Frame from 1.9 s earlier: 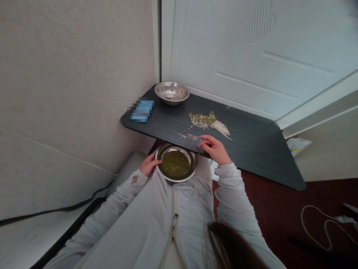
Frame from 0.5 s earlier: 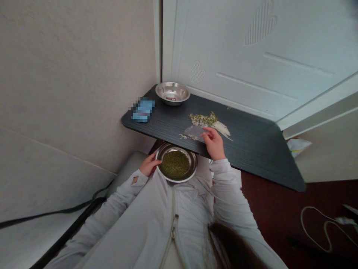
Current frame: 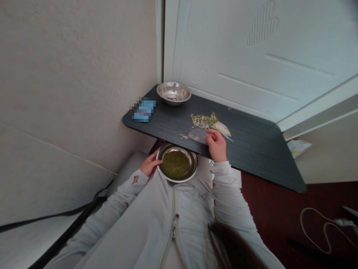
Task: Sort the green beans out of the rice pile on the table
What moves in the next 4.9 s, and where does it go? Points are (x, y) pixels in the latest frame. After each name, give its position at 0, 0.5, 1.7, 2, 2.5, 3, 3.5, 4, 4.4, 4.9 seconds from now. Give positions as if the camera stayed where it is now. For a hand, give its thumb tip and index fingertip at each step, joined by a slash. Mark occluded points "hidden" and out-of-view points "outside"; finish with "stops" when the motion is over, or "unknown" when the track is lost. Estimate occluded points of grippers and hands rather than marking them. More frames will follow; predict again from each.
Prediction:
clear plastic scraper: (198, 134) (199, 134) (194, 134) (194, 134) (192, 136) (189, 139) (192, 138) (190, 138) (189, 140) (195, 133)
right hand: (208, 137)/(207, 132) (209, 136)/(208, 131) (203, 137)/(202, 131) (203, 137)/(202, 131) (201, 138)/(200, 132) (199, 141)/(196, 135) (202, 139)/(199, 135) (199, 140)/(198, 135) (197, 143)/(195, 137) (204, 136)/(203, 131)

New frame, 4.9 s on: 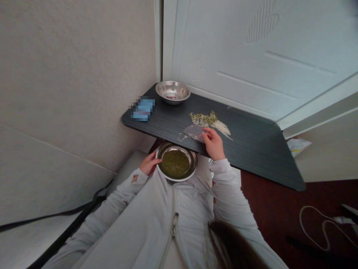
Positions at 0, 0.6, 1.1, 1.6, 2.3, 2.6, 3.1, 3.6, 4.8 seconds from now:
clear plastic scraper: (194, 132) (192, 135) (192, 136) (190, 138) (192, 138) (190, 138) (198, 130) (197, 133) (197, 137)

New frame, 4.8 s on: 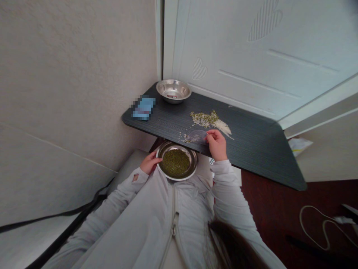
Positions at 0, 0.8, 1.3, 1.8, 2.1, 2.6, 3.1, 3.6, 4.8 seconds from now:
clear plastic scraper: (197, 137) (197, 138) (197, 139) (196, 138) (196, 138) (201, 137) (196, 160) (186, 158) (217, 148)
right hand: (208, 137)/(207, 134) (208, 137)/(207, 135) (207, 138)/(205, 135) (206, 138)/(204, 134) (206, 138)/(204, 134) (212, 136)/(210, 133) (205, 162)/(203, 158) (197, 163)/(192, 158) (222, 158)/(220, 152)

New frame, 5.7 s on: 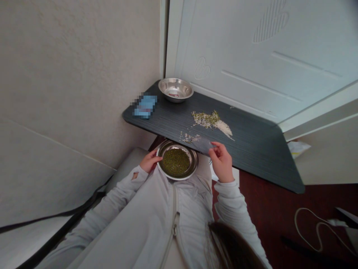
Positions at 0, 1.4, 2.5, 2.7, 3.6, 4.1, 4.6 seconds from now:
clear plastic scraper: (203, 145) (199, 143) (199, 143) (199, 143) (197, 139) stops
right hand: (212, 151)/(212, 144) (207, 149)/(207, 141) (207, 148)/(207, 141) (207, 148)/(207, 141) (207, 142)/(205, 136) stops

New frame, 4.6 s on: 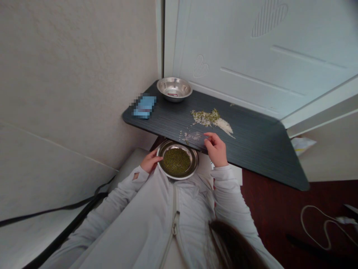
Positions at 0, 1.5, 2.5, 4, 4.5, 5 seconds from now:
clear plastic scraper: (196, 138) (194, 140) (206, 140) (199, 131) (204, 132) (207, 134)
right hand: (207, 141)/(204, 135) (205, 142)/(202, 137) (216, 141)/(213, 136) (210, 133)/(208, 128) (214, 134)/(212, 130) (217, 134)/(215, 130)

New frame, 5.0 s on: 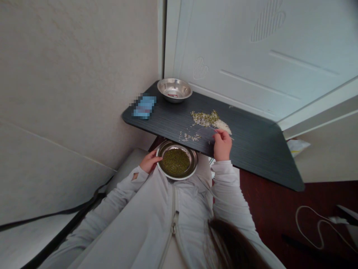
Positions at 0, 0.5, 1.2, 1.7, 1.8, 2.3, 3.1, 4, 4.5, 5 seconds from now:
clear plastic scraper: (206, 134) (199, 133) (197, 132) (195, 135) (196, 135) (195, 137) (195, 137) (195, 136) (198, 135) (199, 135)
right hand: (216, 135)/(214, 131) (209, 134)/(207, 129) (207, 135)/(204, 130) (206, 136)/(203, 132) (206, 136)/(203, 132) (206, 137)/(203, 134) (205, 138)/(203, 134) (206, 138)/(201, 135) (209, 139)/(205, 136) (210, 139)/(205, 136)

